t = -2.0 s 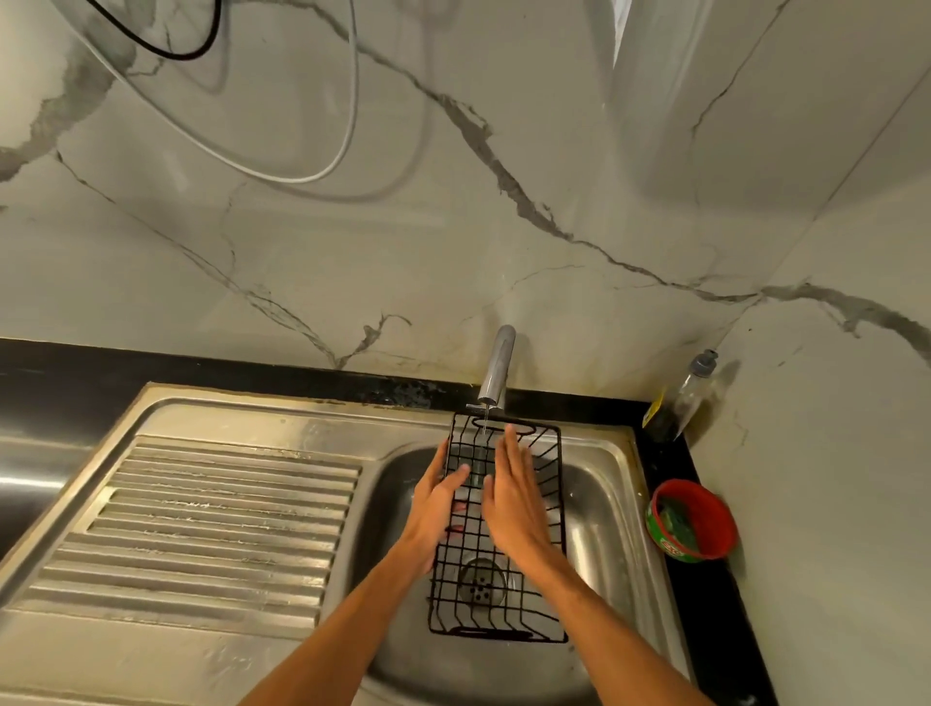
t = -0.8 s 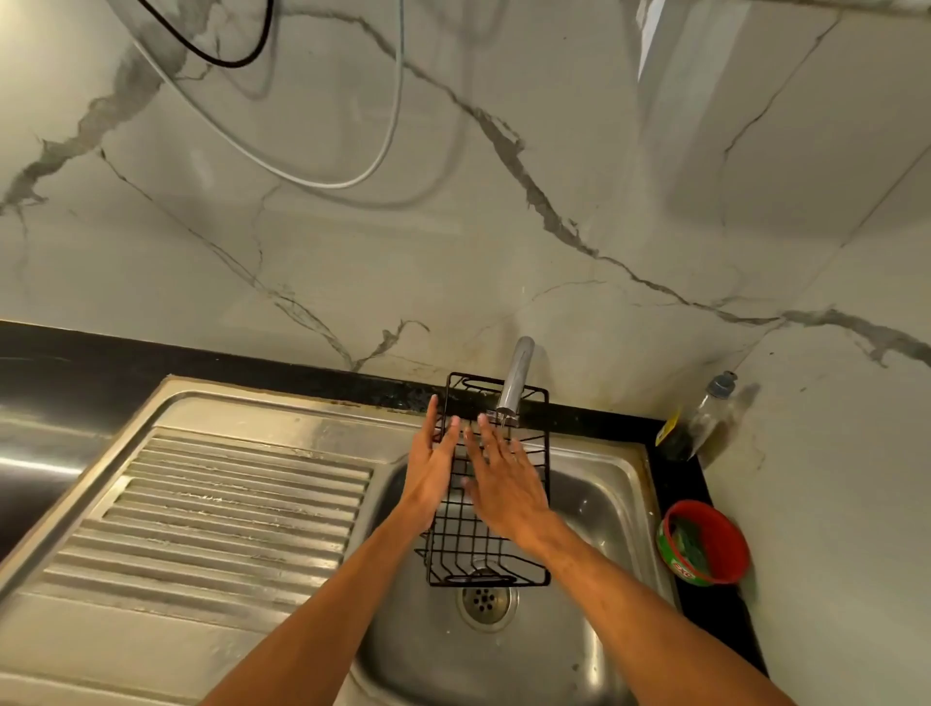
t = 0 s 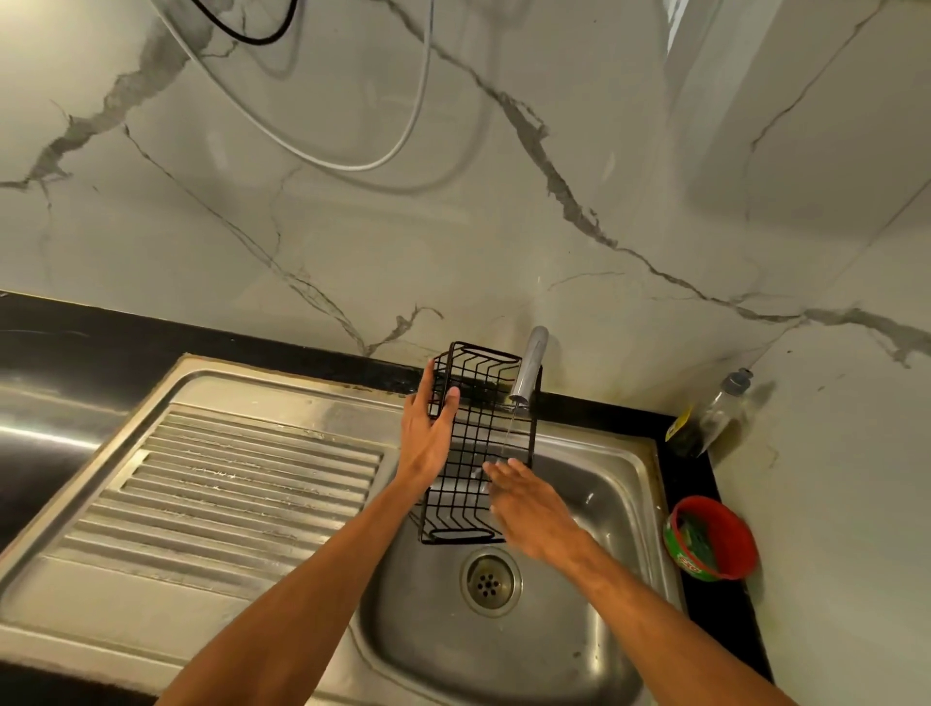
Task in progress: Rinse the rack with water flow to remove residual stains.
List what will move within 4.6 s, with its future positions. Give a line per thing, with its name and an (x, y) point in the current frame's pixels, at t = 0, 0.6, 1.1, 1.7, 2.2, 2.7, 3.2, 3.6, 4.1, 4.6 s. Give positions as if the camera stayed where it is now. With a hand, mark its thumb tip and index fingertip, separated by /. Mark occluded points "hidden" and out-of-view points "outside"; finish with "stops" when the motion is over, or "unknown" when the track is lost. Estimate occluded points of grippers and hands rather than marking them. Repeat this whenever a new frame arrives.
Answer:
black wire rack: (479, 444) (473, 430) (484, 438) (478, 417) (482, 430) (503, 431) (529, 443) (529, 444) (510, 437) (509, 461)
left hand: (458, 387)/(430, 358) (435, 387)/(405, 360) (425, 420)/(400, 406) (423, 412)/(412, 382) (423, 424)/(407, 399) (434, 454)/(431, 426) (466, 460)/(462, 435) (462, 452)/(456, 425) (447, 453)/(438, 424) (452, 489)/(404, 473)
right hand: (488, 509)/(482, 472) (514, 469)/(511, 435) (556, 464)/(558, 442) (497, 456)/(498, 459) (474, 460)/(456, 466) (487, 464)/(503, 418) (485, 445)/(518, 403) (482, 482)/(482, 487) (501, 480)/(496, 471) (546, 491)/(565, 462)

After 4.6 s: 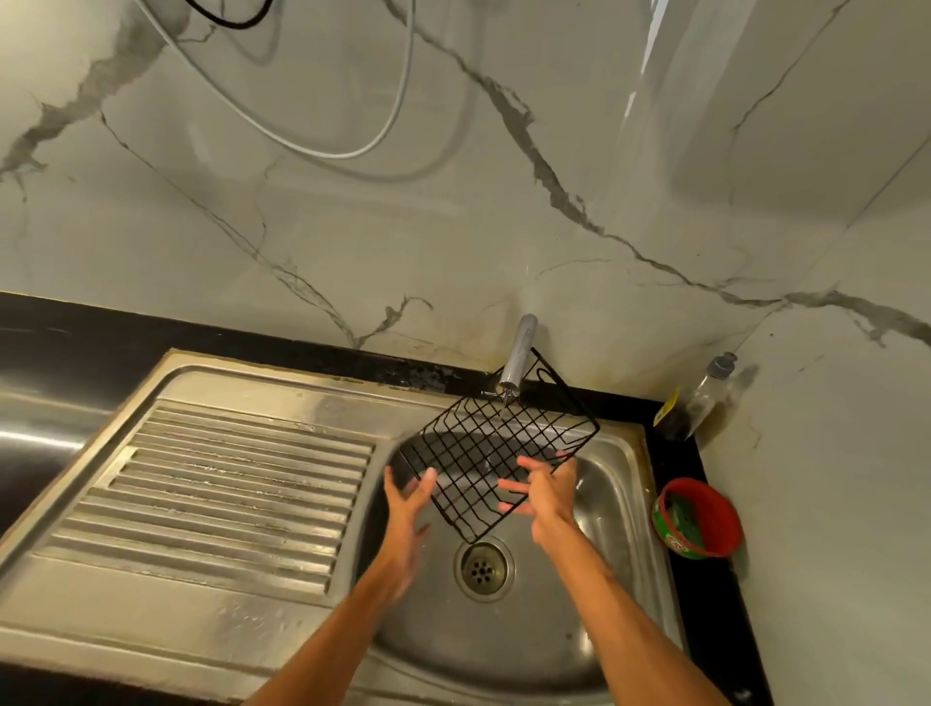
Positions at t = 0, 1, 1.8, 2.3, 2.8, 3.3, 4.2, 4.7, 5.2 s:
black wire rack: (500, 448) (487, 436) (471, 431) (487, 443) (468, 440) (465, 524) (480, 501) (485, 507) (495, 500)
left hand: (445, 477)/(397, 463) (452, 425)/(425, 389) (431, 433)/(394, 397) (450, 405)/(427, 413) (428, 436)/(453, 405) (448, 472)/(469, 441) (447, 443)/(458, 442) (438, 451)/(448, 450) (507, 482)/(432, 432)
right hand: (537, 477)/(555, 448) (477, 490)/(467, 436) (444, 539)/(459, 509) (510, 442)/(512, 446) (480, 414)/(490, 430) (512, 417)/(503, 451) (485, 418)/(484, 385) (526, 432)/(549, 419) (509, 410)/(534, 410)

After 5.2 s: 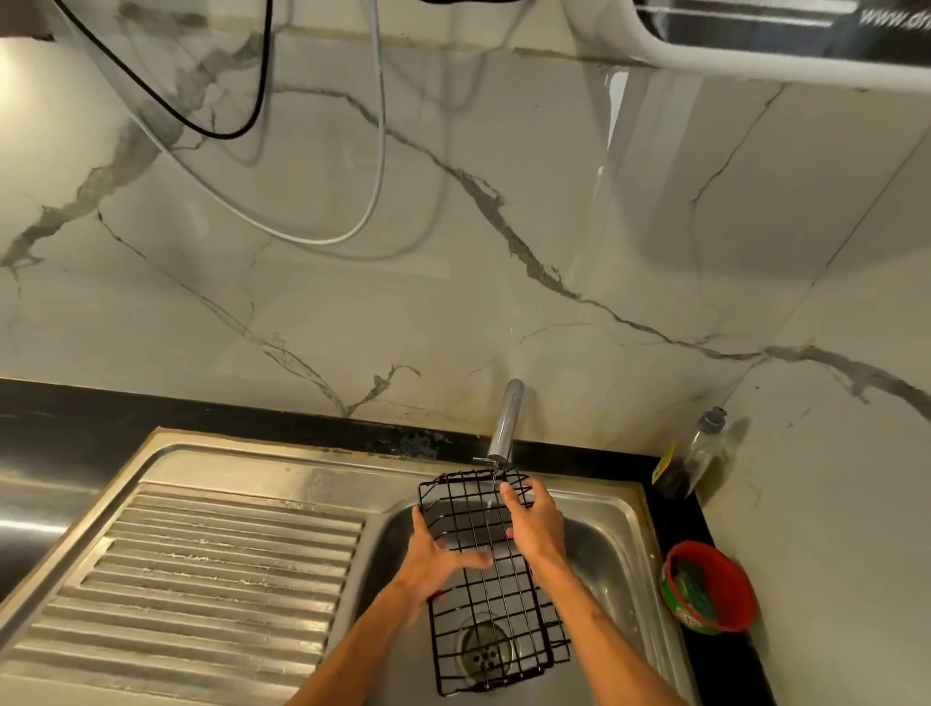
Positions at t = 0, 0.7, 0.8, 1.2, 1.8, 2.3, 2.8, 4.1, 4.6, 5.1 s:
black wire rack: (490, 579) (478, 562) (480, 559) (480, 545) (484, 549) (482, 548) (483, 550) (499, 548) (492, 530) (486, 534)
left hand: (501, 560)/(423, 505) (474, 514)/(415, 498) (481, 513)/(416, 499) (480, 513)/(423, 483) (491, 505)/(430, 489) (487, 513)/(425, 502) (481, 505)/(417, 492) (454, 489)/(461, 525) (492, 484)/(456, 482) (477, 479)/(461, 487)
right hand: (500, 480)/(527, 475) (478, 539)/(484, 483) (483, 527)/(490, 479) (492, 519)/(486, 471) (489, 528)/(491, 493) (489, 541)/(498, 495) (491, 528)/(497, 475) (536, 505)/(530, 502) (532, 458)/(529, 492) (488, 482)/(497, 453)

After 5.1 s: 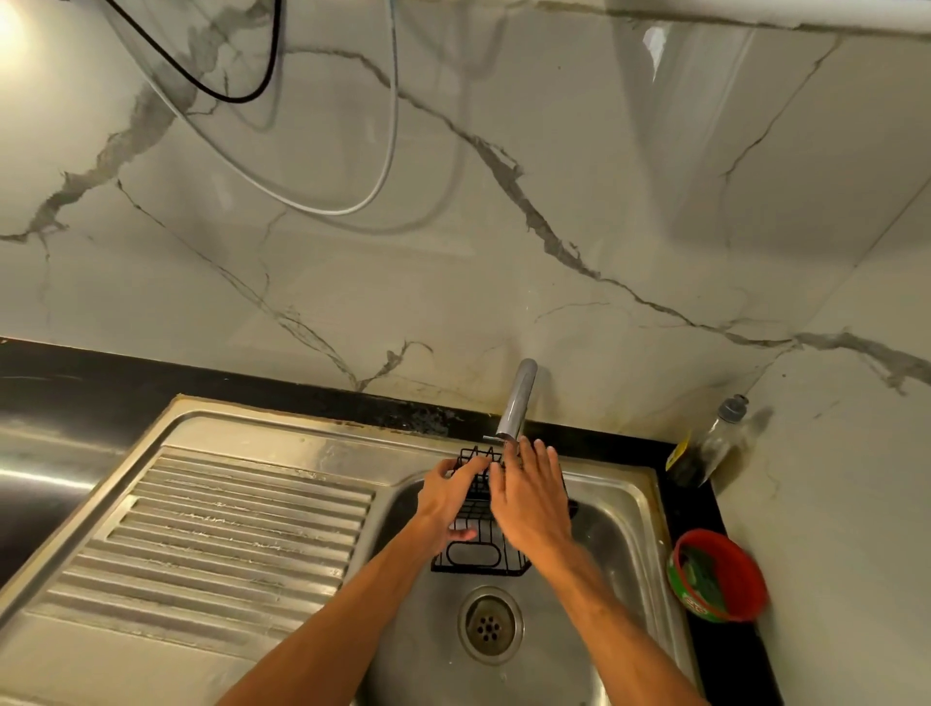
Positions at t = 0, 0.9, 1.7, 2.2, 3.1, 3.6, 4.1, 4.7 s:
black wire rack: (492, 512) (473, 521) (481, 507) (504, 523) (493, 535) (490, 539) (463, 537) (481, 551)
left hand: (485, 458)/(470, 465) (452, 467)/(445, 477) (477, 446)/(460, 462) (473, 480)/(474, 482) (450, 473)/(451, 478) (421, 480)/(403, 484) (426, 528)/(441, 546) (463, 543)/(481, 558)
right hand: (495, 461)/(507, 434) (491, 488)/(487, 456) (516, 468)/(526, 437) (485, 474)/(482, 445) (548, 503)/(537, 489) (544, 499)/(539, 504) (510, 471)/(503, 447) (483, 453)/(482, 421)

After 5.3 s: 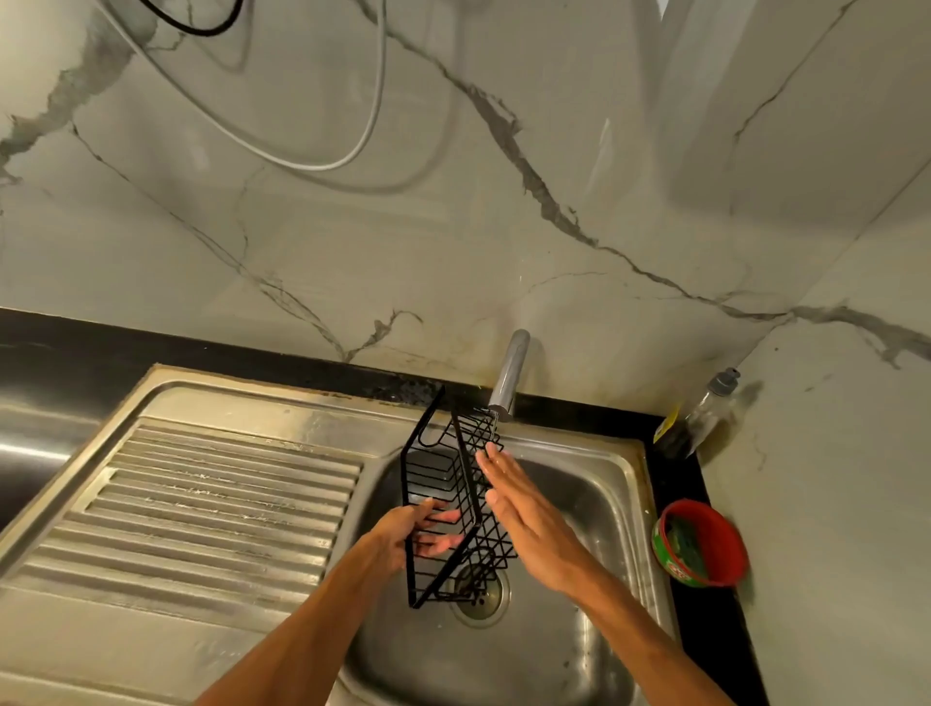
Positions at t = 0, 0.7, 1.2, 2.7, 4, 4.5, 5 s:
black wire rack: (457, 502) (462, 480) (450, 492) (457, 463) (474, 566) (457, 557) (441, 557)
left hand: (432, 503)/(453, 514) (427, 488)/(424, 500) (389, 459)/(386, 444) (380, 451)/(366, 413) (439, 528)/(437, 544) (431, 537)/(416, 525) (418, 547)/(399, 515)
right hand: (491, 489)/(480, 450) (537, 481)/(530, 466) (522, 448)/(500, 442) (468, 493)/(463, 503) (526, 573)/(514, 542) (520, 433)/(521, 404) (481, 408)/(491, 392)

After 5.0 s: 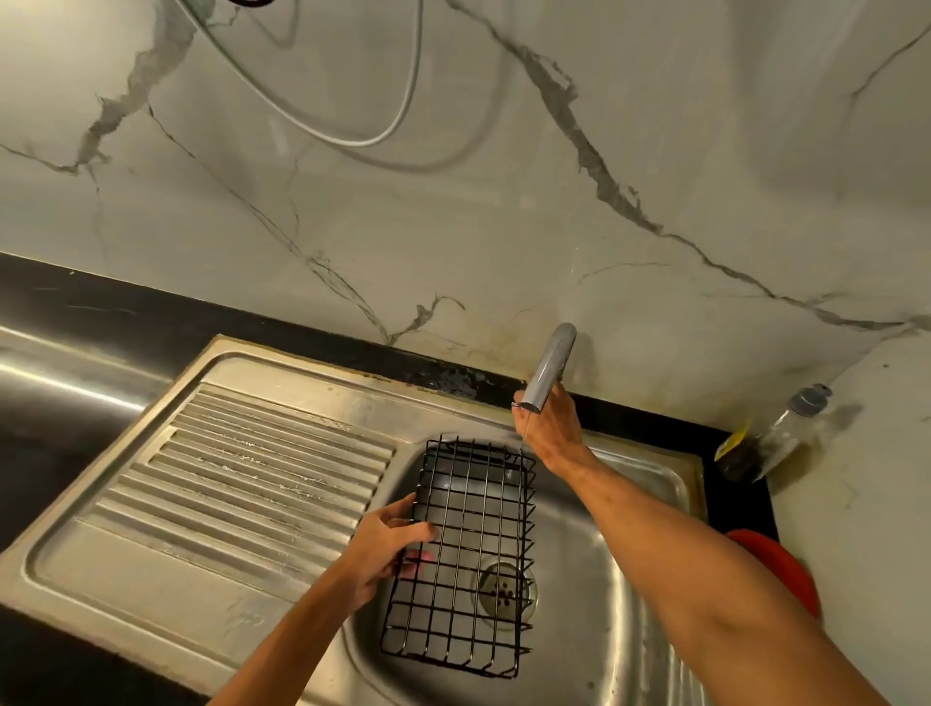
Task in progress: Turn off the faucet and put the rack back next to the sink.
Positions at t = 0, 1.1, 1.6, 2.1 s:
black wire rack: (461, 555) (407, 552) (254, 483) (251, 490)
left hand: (438, 541)/(423, 505) (375, 528)/(374, 501) (226, 446)/(229, 461) (229, 459)/(239, 457)
right hand: (519, 404)/(531, 388) (451, 520)/(488, 483) (297, 444)/(337, 444) (280, 461)/(331, 457)

